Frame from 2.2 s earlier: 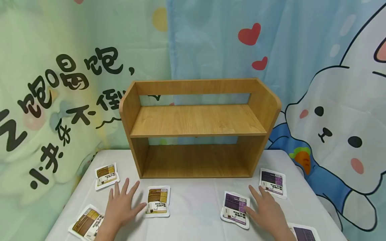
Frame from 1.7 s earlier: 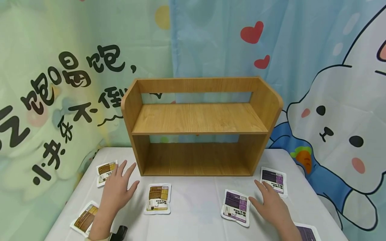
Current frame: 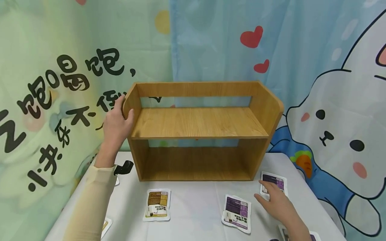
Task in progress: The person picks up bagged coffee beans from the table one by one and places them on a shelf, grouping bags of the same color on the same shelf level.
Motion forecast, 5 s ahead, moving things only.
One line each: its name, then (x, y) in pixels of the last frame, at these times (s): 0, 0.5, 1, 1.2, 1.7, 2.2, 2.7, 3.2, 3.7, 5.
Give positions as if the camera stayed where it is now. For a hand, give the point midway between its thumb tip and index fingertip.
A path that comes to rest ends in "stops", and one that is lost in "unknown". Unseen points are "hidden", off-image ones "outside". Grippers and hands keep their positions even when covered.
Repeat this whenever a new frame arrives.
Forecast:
purple and white coffee bag: (274, 185) (274, 185) (274, 185) (273, 186) (271, 186) (271, 183) (266, 180) (234, 158) (202, 130) (163, 117)
right hand: (264, 184) (277, 176) (279, 174) (278, 174) (278, 177) (277, 174) (270, 170) (239, 148) (209, 122) (174, 113)

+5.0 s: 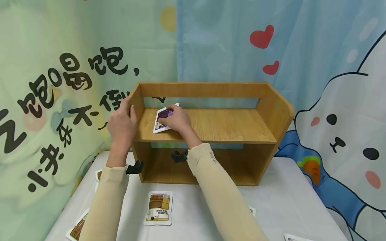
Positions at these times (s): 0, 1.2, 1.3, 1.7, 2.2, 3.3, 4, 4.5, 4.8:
purple and white coffee bag: (252, 213) (252, 213) (252, 213) (252, 213) (252, 213) (252, 213) (243, 225) (229, 210) (221, 203)
right hand: (178, 115) (173, 120) (174, 120) (179, 115) (207, 139) (261, 201) (246, 204) (232, 191) (228, 179)

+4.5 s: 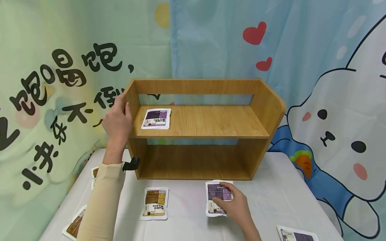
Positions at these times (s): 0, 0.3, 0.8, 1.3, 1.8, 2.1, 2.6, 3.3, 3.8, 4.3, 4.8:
purple and white coffee bag: (220, 198) (215, 187) (210, 150) (205, 120) (195, 112) (194, 115) (194, 117) stops
right hand: (227, 185) (223, 174) (219, 140) (215, 112) (206, 107) (204, 109) (204, 112) (205, 113) (207, 111) (222, 116) (259, 137)

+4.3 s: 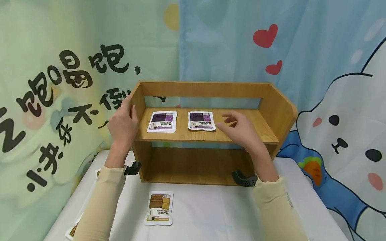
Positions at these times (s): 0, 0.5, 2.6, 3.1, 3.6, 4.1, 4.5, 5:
purple and white coffee bag: outside outside (287, 222) (277, 215) (272, 188) (263, 150) (248, 121) (241, 107)
right hand: (230, 120) (269, 143) (300, 221) (286, 205) (279, 177) (270, 141) (256, 114) (249, 103)

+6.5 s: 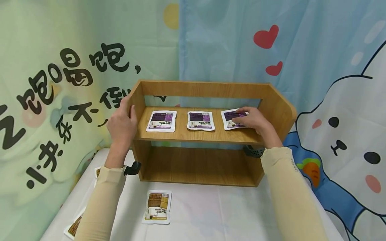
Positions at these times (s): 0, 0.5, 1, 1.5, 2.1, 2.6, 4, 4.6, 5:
left hand: (149, 102) (149, 101) (149, 101) (149, 101) (149, 102) (149, 102) (158, 175) (172, 188) (175, 190)
right hand: (244, 115) (245, 117) (247, 113) (261, 98) (292, 96) (291, 106) stops

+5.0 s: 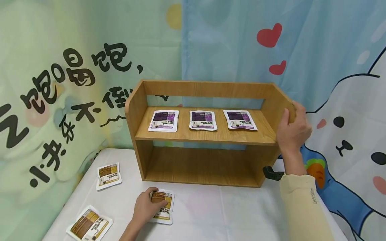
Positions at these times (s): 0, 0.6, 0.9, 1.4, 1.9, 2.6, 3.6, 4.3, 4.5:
yellow-brown and white coffee bag: (160, 206) (161, 189) (163, 176) (166, 165) (165, 161) stops
left hand: (177, 190) (179, 175) (181, 166) (183, 157) (184, 154) (183, 153) (183, 153) (182, 169) (173, 174)

